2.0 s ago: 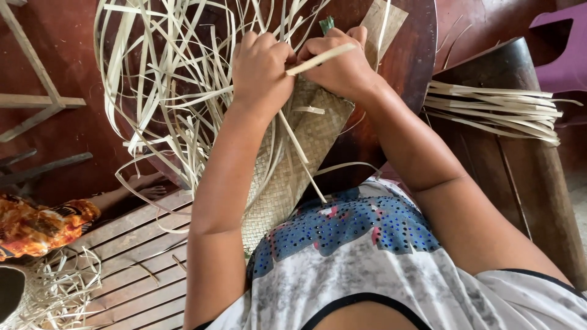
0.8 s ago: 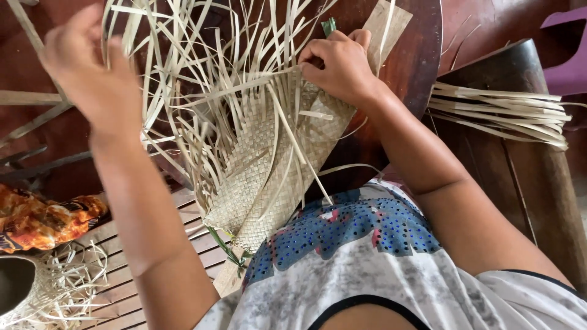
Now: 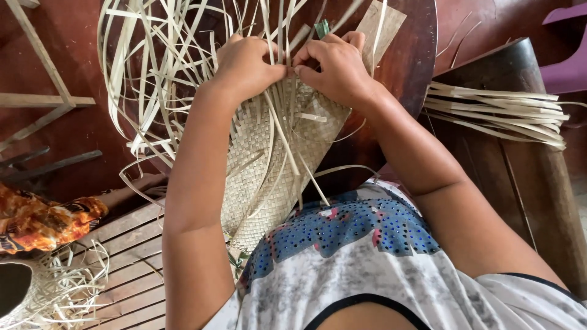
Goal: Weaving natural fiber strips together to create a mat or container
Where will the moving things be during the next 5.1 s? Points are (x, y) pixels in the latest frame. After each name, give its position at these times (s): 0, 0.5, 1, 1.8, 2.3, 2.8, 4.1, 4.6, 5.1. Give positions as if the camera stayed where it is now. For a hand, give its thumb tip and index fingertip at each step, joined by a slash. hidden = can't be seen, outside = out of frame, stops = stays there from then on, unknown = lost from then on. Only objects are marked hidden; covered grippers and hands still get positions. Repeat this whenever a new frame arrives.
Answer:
left hand: (285, 75)/(284, 63) (283, 69)/(269, 49) (284, 76)/(282, 77) (280, 71)/(270, 77) (297, 68)/(273, 78) (296, 73)/(295, 72) (285, 72)/(283, 80) (287, 70)/(275, 82) (270, 82)/(271, 84)
right hand: (302, 66)/(301, 71) (301, 68)/(301, 73) (301, 69)/(302, 74) (300, 82)/(300, 71) (296, 64)/(302, 60) (298, 58)/(302, 56) (286, 68)/(288, 72) (290, 89)/(294, 90) (283, 60)/(280, 59)

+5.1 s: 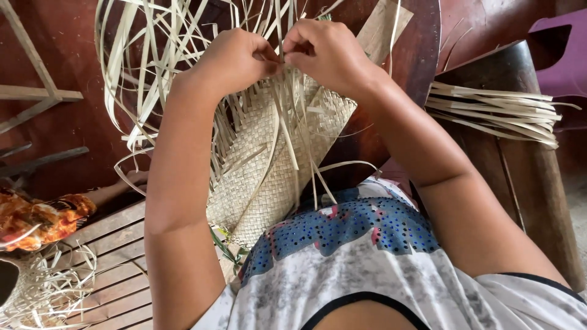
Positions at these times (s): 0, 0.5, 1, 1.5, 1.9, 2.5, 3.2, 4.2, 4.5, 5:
left hand: (279, 74)/(280, 76) (277, 67)/(278, 80) (281, 68)/(283, 75) (282, 65)/(284, 78) (283, 73)/(281, 74) (292, 65)/(287, 72) (289, 62)/(288, 76) (294, 75)/(284, 74) (287, 68)/(288, 76) (299, 75)/(280, 81)
right hand: (292, 53)/(289, 52) (282, 81)/(282, 80) (301, 79)/(294, 75) (289, 75)/(289, 71) (289, 46)/(293, 48) (291, 46)/(297, 48) (302, 86)/(298, 68) (300, 56)/(296, 53) (309, 11)/(302, 20) (303, 61)/(287, 49)

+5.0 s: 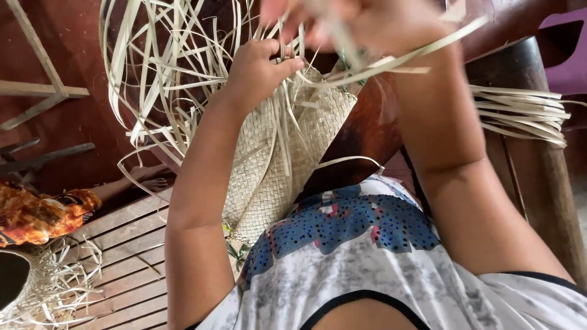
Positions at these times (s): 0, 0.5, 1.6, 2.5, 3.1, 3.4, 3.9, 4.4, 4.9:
left hand: (301, 67)/(281, 74) (303, 65)/(294, 67) (301, 8)/(284, 10) (286, 52)/(288, 43) (294, 54)/(285, 53) (295, 60)/(288, 43) (288, 53)/(287, 63) (175, 11)/(178, 8) (254, 30)/(266, 9)
right hand: (304, 51)/(287, 39) (321, 30)/(320, 34) (304, 51)/(317, 51) (303, 54)/(297, 46) (304, 55)/(296, 37) (317, 53)/(294, 25) (307, 52)/(294, 25) (305, 48)/(300, 24) (303, 48)/(301, 21)

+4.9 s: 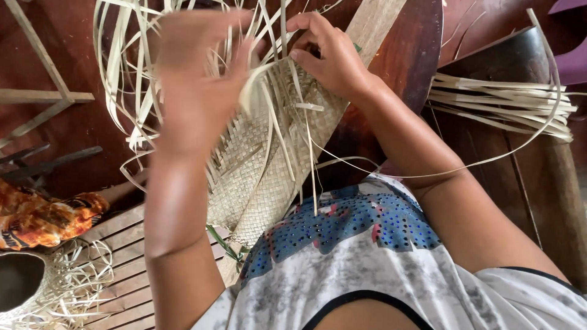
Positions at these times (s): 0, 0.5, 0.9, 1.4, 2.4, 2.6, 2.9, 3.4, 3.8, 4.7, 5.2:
left hand: (239, 41)/(249, 21) (286, 57)/(277, 52) (284, 56)/(291, 55) (283, 70)/(292, 61) (282, 60)/(287, 67) (289, 61)/(287, 64) (289, 63)/(283, 65) (287, 63)/(280, 65) (287, 64)/(283, 69) (289, 58)/(282, 70) (285, 62)/(280, 67)
right hand: (294, 53)/(290, 27) (296, 54)/(290, 26) (293, 56)/(290, 24) (294, 56)/(292, 19) (295, 58)/(288, 22) (295, 58)/(288, 22) (298, 57)/(289, 26) (299, 54)/(293, 13) (300, 59)/(290, 19) (298, 69)/(300, 46) (291, 46)/(294, 44)

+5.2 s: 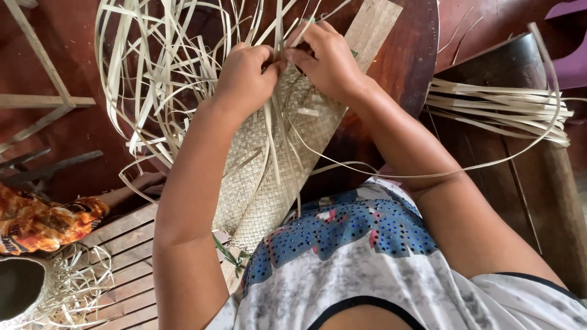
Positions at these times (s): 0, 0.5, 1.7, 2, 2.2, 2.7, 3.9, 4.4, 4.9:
left hand: (282, 68)/(278, 73) (283, 68)/(275, 81) (285, 70)/(272, 77) (274, 69)/(271, 73) (272, 70)/(270, 78) (270, 69)/(269, 74) (277, 69)/(277, 75) stops
right hand: (288, 53)/(291, 51) (288, 71)/(295, 73) (287, 56)/(290, 49) (287, 51)/(290, 45) (288, 50)/(300, 35) (277, 53)/(277, 50) (277, 37)/(278, 40) (286, 73)/(283, 67) (283, 85)/(289, 89)

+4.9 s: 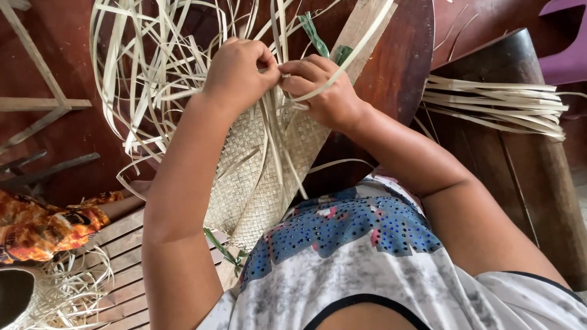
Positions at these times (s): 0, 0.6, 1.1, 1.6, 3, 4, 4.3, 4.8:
left hand: (275, 70)/(272, 75) (270, 70)/(266, 71) (269, 74)/(272, 84) (275, 70)/(272, 73) (275, 70)/(278, 76) (282, 68)/(279, 78) (277, 73)/(271, 62) (263, 71)/(260, 77)
right hand: (279, 83)/(286, 87) (290, 81)/(283, 84) (289, 84)/(287, 85) (286, 86)/(288, 82) (278, 8)/(293, 20) (291, 88)/(291, 97) (334, 198)/(306, 215) (267, 71)/(269, 70)

